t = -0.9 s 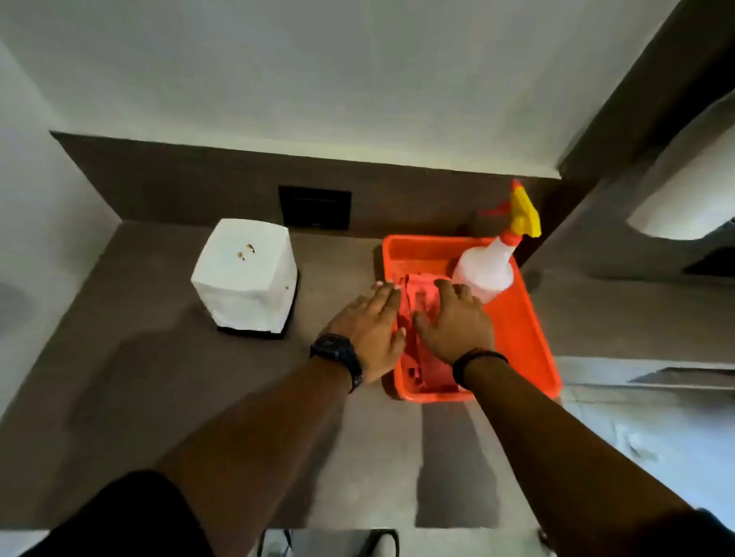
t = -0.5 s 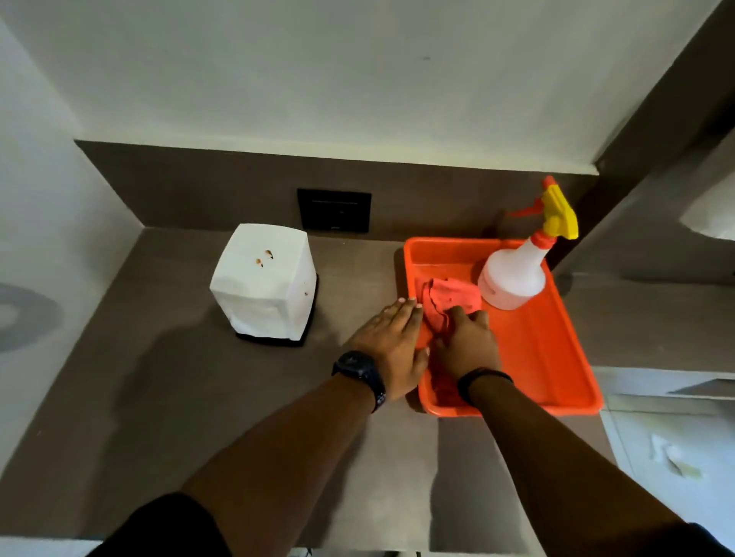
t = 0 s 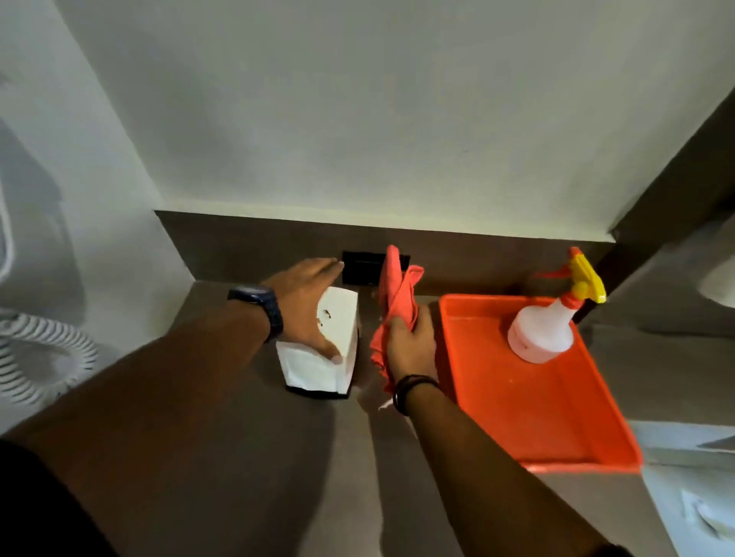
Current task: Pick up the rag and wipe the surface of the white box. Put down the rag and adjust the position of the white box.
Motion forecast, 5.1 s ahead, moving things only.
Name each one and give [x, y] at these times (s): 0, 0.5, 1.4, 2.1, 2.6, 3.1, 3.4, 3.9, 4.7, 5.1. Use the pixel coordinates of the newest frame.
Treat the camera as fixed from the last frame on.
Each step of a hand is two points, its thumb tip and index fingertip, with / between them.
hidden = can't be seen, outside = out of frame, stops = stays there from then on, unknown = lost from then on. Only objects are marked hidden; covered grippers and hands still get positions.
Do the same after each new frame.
red-orange rag: [395, 310] [361, 348] [368, 347] [365, 358] [321, 288] [312, 297] [310, 302] [319, 301] [413, 311] [441, 326]
white box with black base: [322, 342] [323, 344] [329, 347] [329, 348] [318, 346] [318, 347] [318, 349] [319, 351] [349, 326] [350, 332]
left hand: [341, 356]/[339, 261] [329, 369]/[340, 283] [340, 370]/[341, 283] [342, 369]/[335, 282] [316, 362]/[316, 289] [318, 363]/[320, 301] [320, 364]/[320, 307] [321, 363]/[315, 301] [379, 324]/[306, 278] [381, 345]/[363, 291]
right hand: [396, 320]/[393, 312] [364, 342]/[355, 337] [370, 338]/[357, 348] [371, 337]/[359, 353] [329, 316]/[332, 302] [327, 327]/[330, 313] [328, 336]/[327, 320] [333, 335]/[333, 319] [414, 301]/[406, 317] [443, 319]/[433, 334]

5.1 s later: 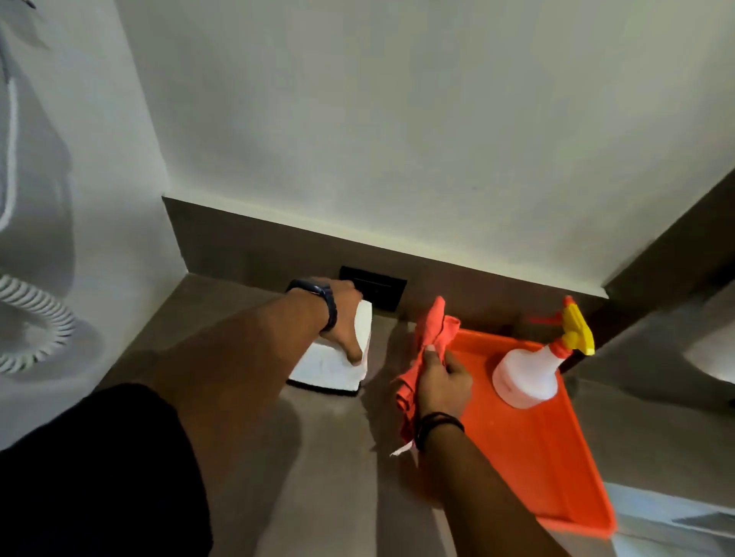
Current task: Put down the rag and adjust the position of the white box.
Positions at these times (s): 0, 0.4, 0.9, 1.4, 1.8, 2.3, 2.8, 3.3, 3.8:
red-orange rag: [427, 354] [396, 363] [345, 383] [353, 360] [353, 359] [354, 358] [347, 370] [483, 358] [477, 397]
white box with black base: [334, 347] [317, 355] [311, 357] [313, 357] [314, 357] [313, 357] [314, 357] [311, 345] [311, 345]
left hand: [364, 364]/[354, 308] [316, 386]/[350, 296] [316, 385]/[341, 305] [316, 384]/[339, 307] [317, 381]/[341, 303] [320, 379]/[345, 290] [322, 379]/[345, 292] [429, 402]/[436, 310] [448, 447]/[445, 360]
right hand: [430, 348]/[417, 361] [400, 353]/[400, 350] [345, 367]/[338, 369] [352, 354]/[351, 345] [349, 352]/[344, 344] [352, 352]/[351, 342] [348, 360]/[338, 356] [473, 382]/[474, 384] [461, 414]/[472, 399]

